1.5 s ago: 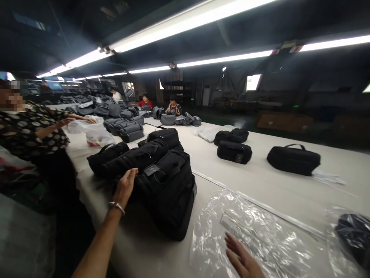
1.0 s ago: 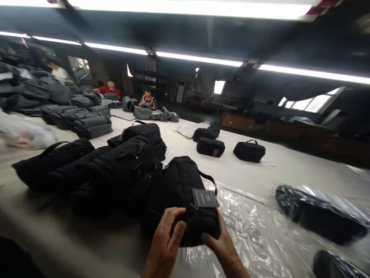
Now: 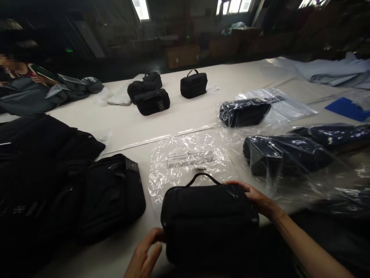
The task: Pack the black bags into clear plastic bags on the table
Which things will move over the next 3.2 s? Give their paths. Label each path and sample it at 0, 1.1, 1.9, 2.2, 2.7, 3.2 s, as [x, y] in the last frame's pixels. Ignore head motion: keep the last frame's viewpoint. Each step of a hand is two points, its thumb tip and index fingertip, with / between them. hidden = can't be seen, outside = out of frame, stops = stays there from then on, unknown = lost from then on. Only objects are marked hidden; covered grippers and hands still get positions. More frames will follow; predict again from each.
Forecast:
black carry bag with handle: [209, 222] [215, 232] [221, 230] [214, 228] [212, 222] [211, 216]
clear plastic bag: [188, 164] [188, 164] [188, 164] [188, 164] [190, 161] [187, 154]
left hand: [158, 237]/[163, 234] [200, 219]/[203, 206] [199, 211]/[202, 206] [191, 193]/[191, 191] [194, 195]/[191, 188] [178, 153]/[177, 158]
right hand: [236, 199]/[225, 185] [228, 199]/[225, 202] [237, 190]/[233, 189] [238, 193]/[230, 200] [238, 190]/[230, 198] [233, 192]/[225, 196]

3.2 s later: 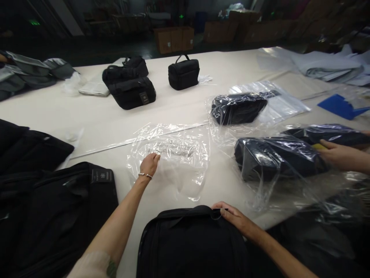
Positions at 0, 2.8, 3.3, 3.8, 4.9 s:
black carry bag with handle: [194, 246] hidden hidden [166, 222] [184, 228]
clear plastic bag: [172, 158] [160, 190] [137, 190] [149, 197] [156, 167]
left hand: [162, 158]/[160, 163] [133, 230]/[139, 231] [147, 211]/[150, 202] [123, 209]/[134, 204] [169, 185]/[167, 179]

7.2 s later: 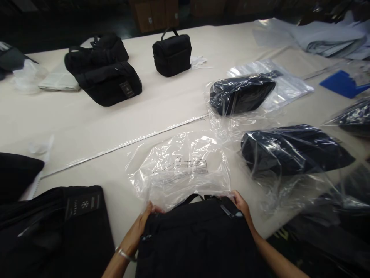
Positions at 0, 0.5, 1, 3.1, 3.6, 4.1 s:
black carry bag with handle: [197, 241] [201, 240] [191, 233] [192, 222] [189, 222] [185, 223]
clear plastic bag: [182, 170] [172, 172] [182, 171] [184, 201] [183, 209] [181, 220]
right hand: [225, 195]/[226, 199] [213, 175]/[216, 173] [231, 191]/[227, 199] [232, 220]/[227, 213] unknown

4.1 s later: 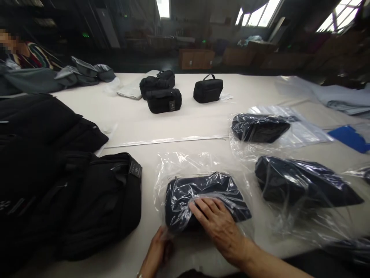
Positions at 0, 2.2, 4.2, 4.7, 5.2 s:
black carry bag with handle: [205, 201] [194, 158] hidden [252, 187] [252, 187]
clear plastic bag: [202, 199] [198, 180] hidden [247, 185] [247, 185]
black carry bag with handle: [101, 205] [101, 205] [101, 205] [101, 205] [110, 201]
left hand: [169, 226]/[173, 230] [164, 189]/[157, 170] unknown
right hand: [203, 214]/[189, 204] [236, 162]/[232, 156] unknown

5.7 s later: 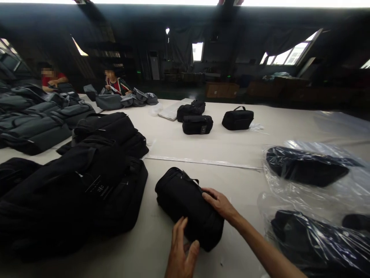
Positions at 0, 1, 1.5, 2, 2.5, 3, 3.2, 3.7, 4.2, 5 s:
black carry bag with handle: [190, 207] [204, 205] [205, 206] [207, 213] [210, 209] [216, 208] [215, 210] [220, 204] [223, 200] [222, 204]
left hand: [193, 241]/[188, 221] [189, 180]/[182, 184] [183, 176]/[182, 181] [187, 192]/[181, 198] [185, 187]/[183, 195] [187, 187]/[188, 193] [187, 188]/[188, 194] [185, 196]/[191, 193] [183, 207]/[187, 201] [194, 194]/[192, 195]
right hand: [203, 194]/[201, 189] [213, 189]/[213, 187] [208, 197]/[206, 196] [211, 210]/[211, 200] [208, 200]/[210, 192] [215, 199]/[223, 201] [216, 201]/[226, 202] [238, 209]/[225, 203] [246, 223]/[236, 214] [241, 214]/[240, 212]

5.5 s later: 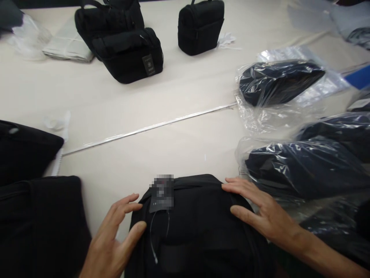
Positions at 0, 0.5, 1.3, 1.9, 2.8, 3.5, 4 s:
black carry bag with handle: [197, 232] [196, 242] [201, 240] [201, 255] [207, 271] [204, 265] [204, 257]
left hand: [140, 220]/[137, 208] [148, 217]/[147, 205] [135, 213]/[145, 198] [143, 231]/[146, 204] [184, 229]/[192, 216] [187, 240]/[193, 234] [203, 230]/[210, 210]
right hand: [232, 207]/[223, 188] [238, 208]/[225, 193] [234, 195]/[223, 181] [171, 262]/[171, 223] [229, 230]/[191, 211] [205, 207]/[201, 209] [226, 190]/[211, 188]

